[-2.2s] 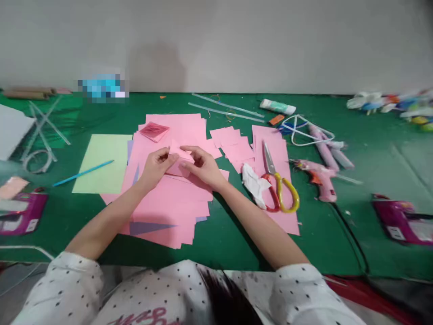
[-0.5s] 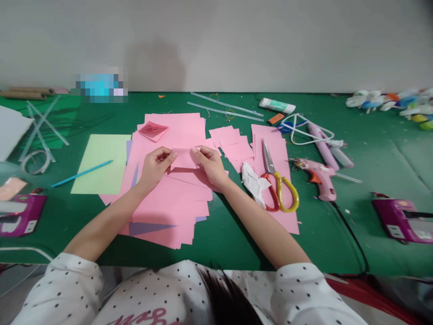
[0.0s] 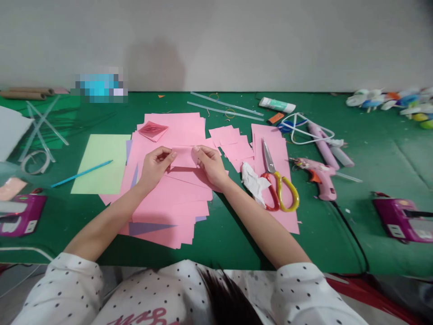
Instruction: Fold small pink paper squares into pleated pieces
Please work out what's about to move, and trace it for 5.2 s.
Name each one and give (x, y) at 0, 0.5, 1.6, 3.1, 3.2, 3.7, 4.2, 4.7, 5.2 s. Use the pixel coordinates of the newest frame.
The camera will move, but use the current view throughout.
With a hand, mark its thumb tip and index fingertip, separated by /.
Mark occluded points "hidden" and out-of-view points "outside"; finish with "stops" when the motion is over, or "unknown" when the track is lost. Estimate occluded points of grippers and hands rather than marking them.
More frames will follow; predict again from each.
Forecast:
small pink paper square: (184, 157) (184, 157) (187, 164) (188, 169) stops
left hand: (178, 154)/(173, 158) (178, 154)/(174, 159) (182, 159)/(178, 162) (185, 164)/(182, 167) (186, 164)/(182, 167) (187, 164)/(183, 168) (184, 161)/(180, 164) (181, 160)/(179, 162) (180, 159)/(178, 161)
right hand: (194, 147)/(192, 157) (195, 146)/(195, 160) (188, 154)/(187, 156) (186, 158)/(188, 160) (186, 158)/(188, 160) (184, 158)/(187, 159) (186, 156)/(187, 158) (185, 161)/(185, 163) (184, 159)/(185, 162)

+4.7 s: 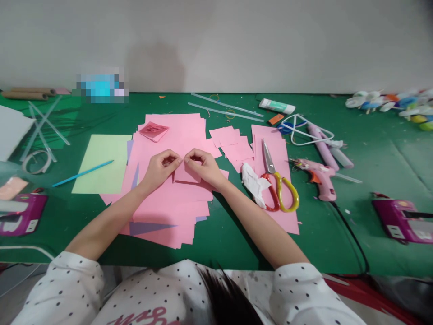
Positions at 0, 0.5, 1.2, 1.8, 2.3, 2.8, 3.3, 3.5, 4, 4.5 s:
small pink paper square: (187, 172) (186, 170) (184, 169) (182, 167) (180, 167) stops

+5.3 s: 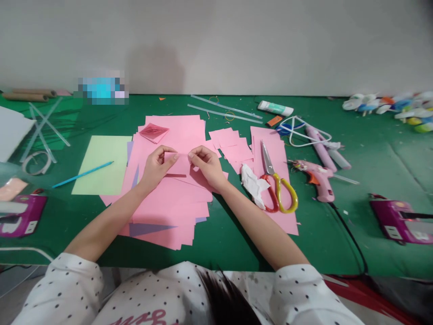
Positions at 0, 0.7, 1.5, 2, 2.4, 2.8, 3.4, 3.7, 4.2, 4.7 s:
small pink paper square: (178, 165) (180, 164) (185, 161) (187, 170) (184, 174) (183, 172) (181, 169) (179, 166) stops
left hand: (179, 156)/(176, 154) (180, 158)/(175, 159) (184, 161)/(176, 165) (184, 161)/(181, 164) (180, 161)/(177, 164) (180, 162)/(179, 165) (179, 158)/(176, 162) (176, 154)/(173, 159) (172, 153)/(169, 158) (172, 152)/(169, 161)
right hand: (189, 154)/(190, 158) (187, 155)/(188, 159) (191, 151)/(194, 157) (187, 158)/(190, 160) (183, 163)/(184, 164) (183, 162)/(184, 164) (186, 158)/(187, 161) (187, 156)/(188, 160) stops

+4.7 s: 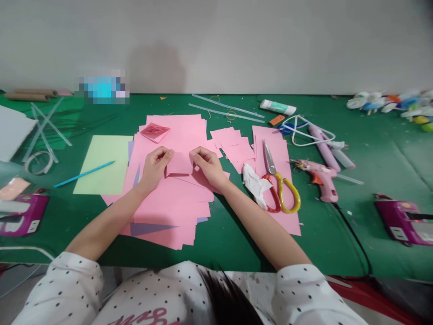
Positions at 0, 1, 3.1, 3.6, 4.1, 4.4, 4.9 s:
small pink paper square: (179, 162) (186, 155) (182, 148) (183, 150) (180, 156) (180, 158) (183, 152)
left hand: (174, 151)/(170, 161) (174, 150)/(178, 145) (184, 160)/(183, 165) (184, 163)/(186, 160) (182, 162)/(183, 158) (183, 161)/(184, 161) (180, 156)/(174, 146)
right hand: (190, 153)/(192, 161) (196, 146)/(193, 146) (199, 149)/(195, 137) (191, 154)/(197, 131) (188, 157)/(187, 146) (188, 158)/(187, 151) (190, 155)/(192, 149)

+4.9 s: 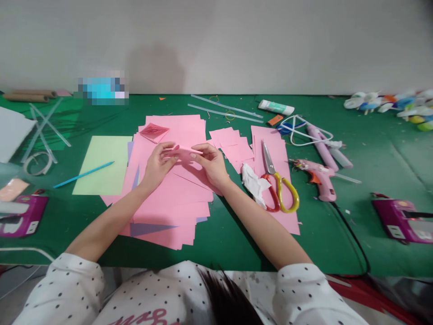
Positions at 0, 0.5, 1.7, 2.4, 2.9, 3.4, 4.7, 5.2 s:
small pink paper square: (183, 153) (183, 156) (182, 169) stops
left hand: (179, 156)/(174, 147) (179, 155)/(178, 153) (181, 159)/(179, 161) (182, 158)/(179, 162) (181, 157)/(177, 161) (177, 153)/(173, 162) (183, 159)/(171, 164) (186, 162)/(176, 168)
right hand: (190, 155)/(191, 150) (189, 156)/(189, 150) (185, 159)/(184, 161) (185, 157)/(187, 161) (186, 156)/(188, 160) (187, 154)/(190, 160) (183, 160)/(191, 165) (186, 157)/(188, 161)

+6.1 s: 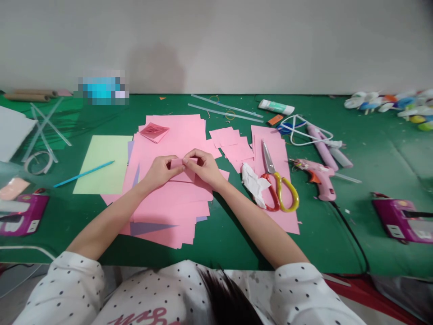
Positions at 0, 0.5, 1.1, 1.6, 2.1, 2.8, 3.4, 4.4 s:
small pink paper square: (183, 171) (185, 170) (184, 167) (186, 169) (185, 168) (184, 164) (182, 174) (194, 169)
left hand: (186, 167)/(179, 171) (185, 167)/(175, 173) (188, 166)/(175, 172) (190, 168)/(175, 173) (189, 169)/(179, 170) (187, 165)/(181, 164) (181, 159)/(178, 162) (177, 159)/(173, 161)
right hand: (182, 160)/(184, 163) (182, 160)/(183, 160) (188, 154)/(191, 157) (189, 153)/(191, 155) (188, 153)/(190, 156) (189, 151)/(189, 150) (186, 163)/(188, 164) (191, 156)/(194, 157)

